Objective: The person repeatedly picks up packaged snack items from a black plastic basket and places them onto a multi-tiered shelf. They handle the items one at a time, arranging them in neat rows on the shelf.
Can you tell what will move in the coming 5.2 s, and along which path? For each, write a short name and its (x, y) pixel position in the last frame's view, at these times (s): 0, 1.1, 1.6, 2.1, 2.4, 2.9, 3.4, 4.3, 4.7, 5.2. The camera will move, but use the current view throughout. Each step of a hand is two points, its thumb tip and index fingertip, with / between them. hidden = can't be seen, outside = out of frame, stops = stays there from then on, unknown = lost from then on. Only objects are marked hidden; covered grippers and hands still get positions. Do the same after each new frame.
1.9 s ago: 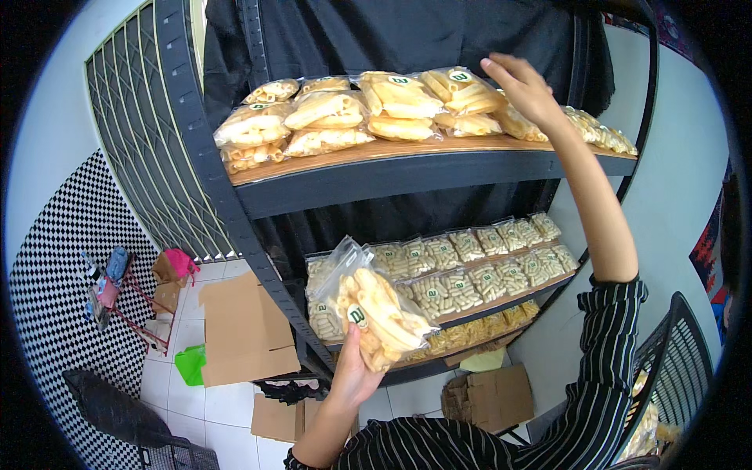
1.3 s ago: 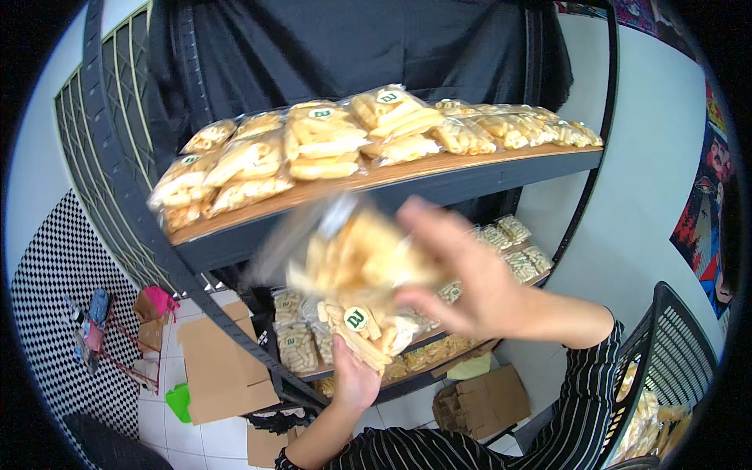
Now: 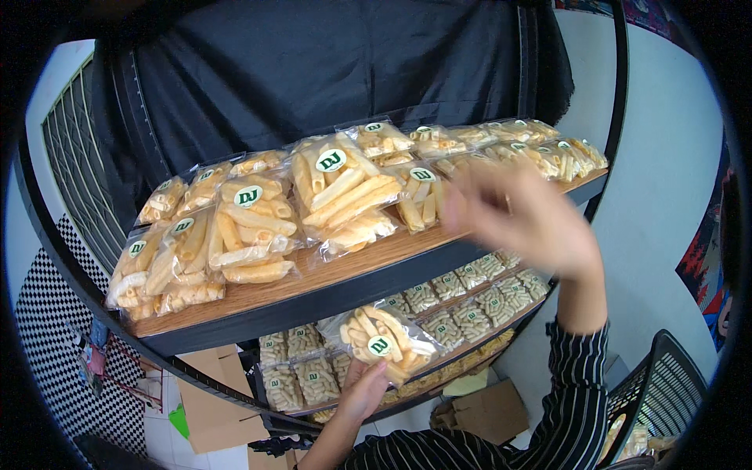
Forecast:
clear bag of yellow snack sticks: (385, 341) (437, 161) hidden hidden hidden hidden hidden hidden hidden hidden
left hand: (384, 362)/(378, 335) (396, 392)/(408, 377) (377, 429)/(394, 418) outside/(470, 456) outside/(555, 445) unknown
right hand: (450, 211)/(465, 213) (438, 155)/(448, 137) (569, 152)/(568, 119) unknown

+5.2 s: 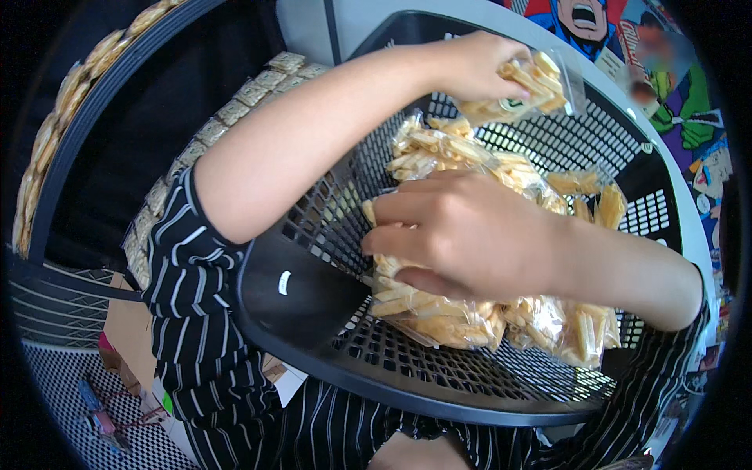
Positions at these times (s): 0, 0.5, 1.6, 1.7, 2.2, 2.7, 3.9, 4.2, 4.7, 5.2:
clear bag of yellow snack sticks: (521, 88) (486, 94) (518, 59) (517, 47) (536, 75) hidden hidden hidden hidden hidden
clear bag of yellow snack sticks: (417, 294) (427, 224) (537, 98) (534, 84) (571, 117) (479, 49) (493, 45) (487, 38) (492, 37) (482, 22)
clear bag of yellow snack sticks: hidden hidden hidden hidden hidden hidden (552, 73) (548, 55) (546, 60) hidden
left hand: (527, 99)/(525, 63) (503, 93)/(496, 57) (522, 138)/(529, 71) (520, 124)/(525, 61) (550, 137)/(548, 60) (521, 25)/(505, 0) (519, 7)/(508, 14) (508, 4)/(501, 9) (519, 4)/outside outside
right hand: (412, 272)/(390, 241) (500, 243)/(463, 197) (599, 60)/(542, 95) (599, 67)/(556, 78) (609, 92)/(593, 85) (514, 145)/(521, 109) (555, 65)/(544, 64) (561, 41)/(541, 35) (545, 67)/(524, 61) (501, 130)/(498, 129)

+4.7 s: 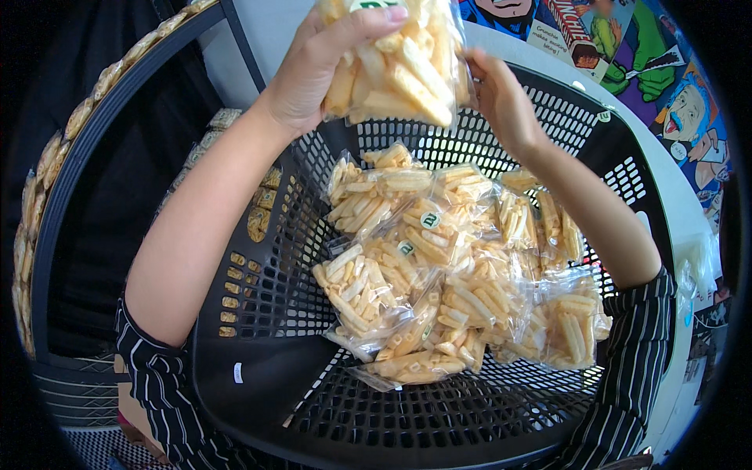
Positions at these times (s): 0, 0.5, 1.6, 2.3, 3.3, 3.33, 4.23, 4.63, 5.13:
clear bag of yellow snack sticks: hidden hidden (117, 369) (145, 398) (154, 320) (155, 317) (138, 287) (124, 265) (145, 249)
clear bag of yellow snack sticks: (390, 59) (377, 43) (101, 394) (131, 411) (140, 330) (141, 328) (124, 300) (115, 284) (133, 268)
clear bag of yellow snack sticks: (458, 65) hidden (136, 350) (165, 391) (169, 307) (170, 305) (150, 269) (126, 240) (76, 78)
clear bag of yellow snack sticks: hidden (401, 155) (149, 155) (87, 378) hidden hidden (50, 120) stops
left hand: (391, 16)/(402, 4) (379, 5)/(382, 1) (92, 389)/(80, 335) (126, 401)/(129, 381) (136, 309)/(136, 290) (138, 304)/(136, 288) (114, 308)/(116, 279) (110, 294)/(118, 255) (120, 274)/(133, 246)
right hand: (463, 70)/(443, 68) (438, 148)/(436, 145) outside (75, 371)/(70, 354) unknown

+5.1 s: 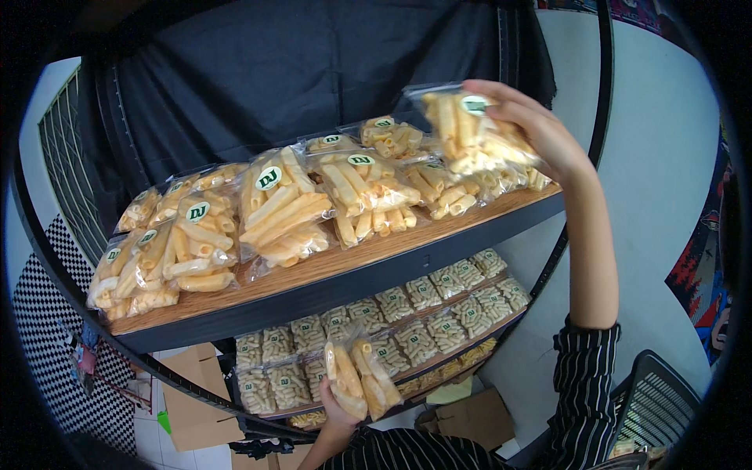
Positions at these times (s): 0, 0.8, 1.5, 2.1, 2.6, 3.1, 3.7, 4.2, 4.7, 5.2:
clear bag of yellow snack sticks: (374, 374) (402, 359) (458, 109) (431, 125) (431, 125) hidden hidden hidden hidden hidden
clear bag of yellow snack sticks: (343, 378) (368, 374) (388, 369) (387, 359) (502, 308) (475, 137) hidden hidden hidden hidden
clear bag of yellow snack sticks: (472, 129) (429, 159) (429, 159) (429, 159) (429, 159) (429, 159) hidden hidden hidden hidden
left hand: (322, 372)/(355, 352) (343, 376)/(377, 348) (369, 365)/(387, 361) (364, 360)/(385, 352) (377, 379)/(410, 350) (370, 373)/(405, 365) (330, 424)/(362, 420) (429, 448)/(460, 442) unknown
right hand: (490, 112)/(468, 92) (413, 387)/(397, 336) (472, 101)/(480, 98) (498, 128)/(494, 136) (538, 341)/(526, 278) (487, 123)/(501, 125) (524, 81)/(558, 77) unknown

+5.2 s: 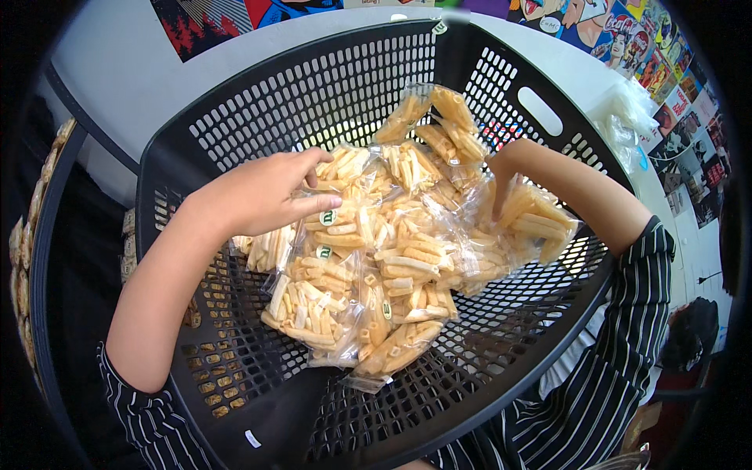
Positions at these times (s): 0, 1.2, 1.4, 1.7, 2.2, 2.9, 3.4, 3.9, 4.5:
clear bag of yellow snack sticks: hidden (294, 121) (305, 152) (273, 138) (241, 164) hidden hidden hidden hidden
clear bag of yellow snack sticks: (536, 221) (345, 69) (335, 109) (328, 52) (306, 125) (320, 110) (255, 66) (219, 65) (218, 70)
clear bag of yellow snack sticks: (454, 109) (454, 109) (454, 109) (454, 109) (454, 109) (454, 109) (454, 109) (447, 63) (409, 52)
left hand: (330, 201)/(320, 163) (346, 155)/(290, 49) (347, 183)/(290, 72) (242, 122)/(325, 80) (261, 87)/(330, 111) (320, 209)/(328, 79) (279, 96)/(273, 54) (235, 69)/(243, 57) (228, 69)/(250, 71)
right hand: (505, 216)/(497, 175) (340, 68)/outside (318, 76)/(372, 33) (398, 12)/(358, 19) (330, 139)/(357, 56) (359, 153)/(387, 18) (431, 35)/(449, 11) (465, 42)/(459, 32) (414, 5)/(420, 12)

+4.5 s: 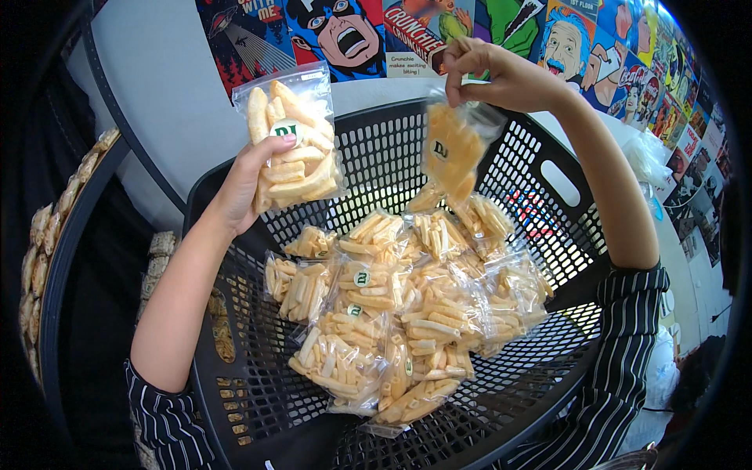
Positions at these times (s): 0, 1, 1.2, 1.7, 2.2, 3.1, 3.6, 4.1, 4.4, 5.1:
clear bag of yellow snack sticks: hidden (338, 145) (343, 145) hidden hidden hidden (168, 313) (160, 292) (154, 282) (131, 254)
clear bag of yellow snack sticks: (290, 141) (282, 156) (290, 146) (192, 108) hidden (146, 438) (165, 338) (155, 315) (149, 304) (133, 283)
clear bag of yellow snack sticks: (454, 147) (367, 146) (371, 139) (40, 160) hidden (42, 190) (58, 159) (56, 193) stops
left hand: (292, 135)/(305, 135) (252, 173)/(309, 133) (261, 168)/(311, 134) (165, 133)/(227, 72) unknown
right hand: (454, 89)/(459, 96) (410, 102)/(383, 62) (402, 106)/(389, 59) outside (50, 337)/(31, 258) unknown

